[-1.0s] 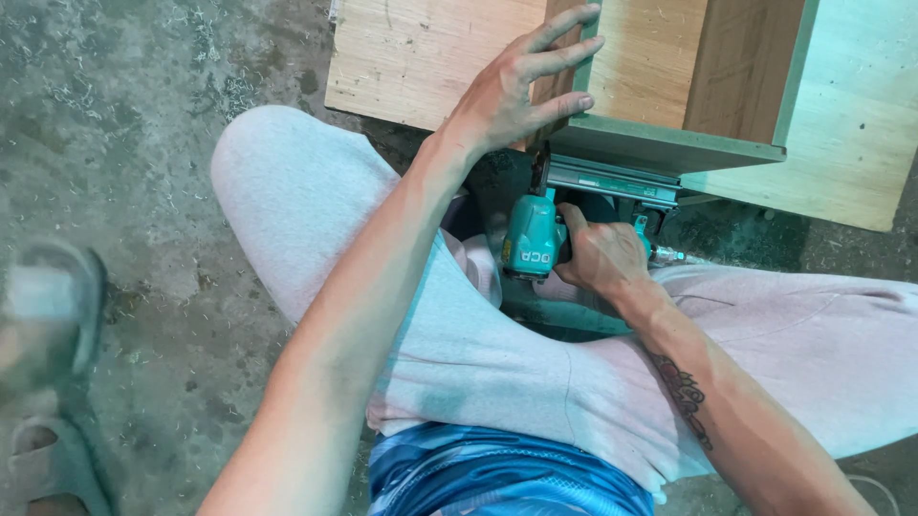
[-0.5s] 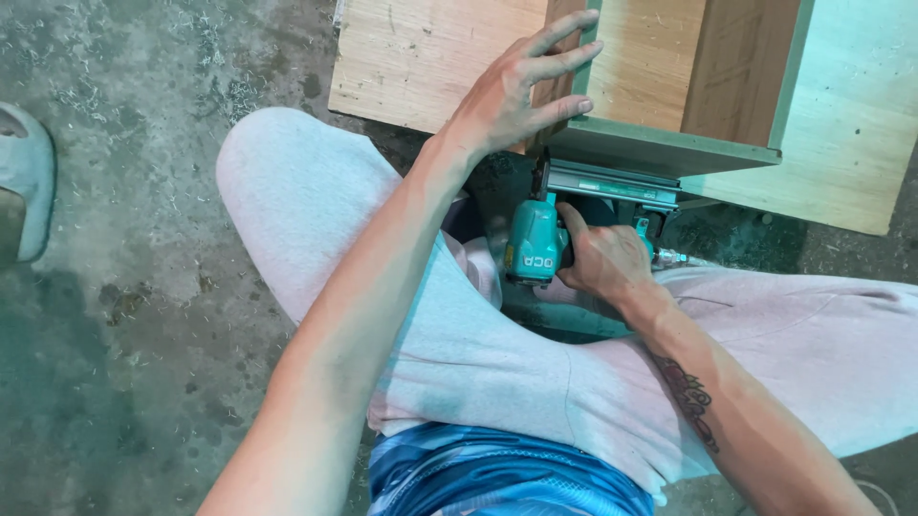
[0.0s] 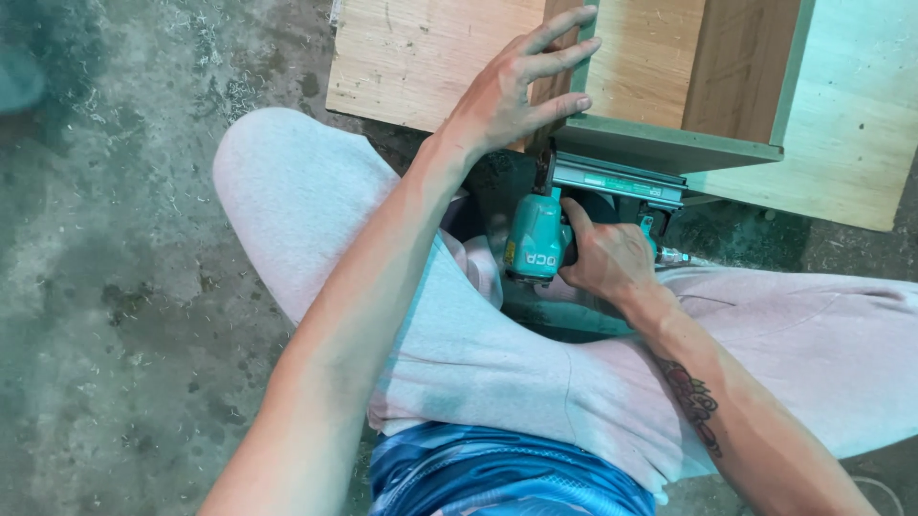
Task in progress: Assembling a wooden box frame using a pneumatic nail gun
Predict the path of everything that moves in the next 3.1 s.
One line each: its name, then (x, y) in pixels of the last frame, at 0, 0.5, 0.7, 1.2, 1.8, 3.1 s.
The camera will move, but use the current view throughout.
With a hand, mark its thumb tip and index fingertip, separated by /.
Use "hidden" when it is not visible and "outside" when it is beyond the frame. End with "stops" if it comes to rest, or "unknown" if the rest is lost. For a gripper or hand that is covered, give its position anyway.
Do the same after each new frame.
teal pneumatic nail gun: (574, 218) (574, 216) (575, 215) (608, 249) (894, 183) (893, 255)
rectangular wooden box frame: (671, 79) (671, 77) (671, 77) (679, 67) (696, 5) (664, 42)
left hand: (585, 106)/(601, 43) (586, 103)/(598, 43) (586, 101)/(598, 43) (557, 61)/(557, 7) (559, 97)/(531, 101) (550, 100)/(531, 98)
right hand: (569, 257)/(569, 197) (567, 255)/(570, 198) (565, 254)/(569, 203) (617, 285)/(591, 228) (843, 219)/(859, 170) (684, 167)/(693, 163)

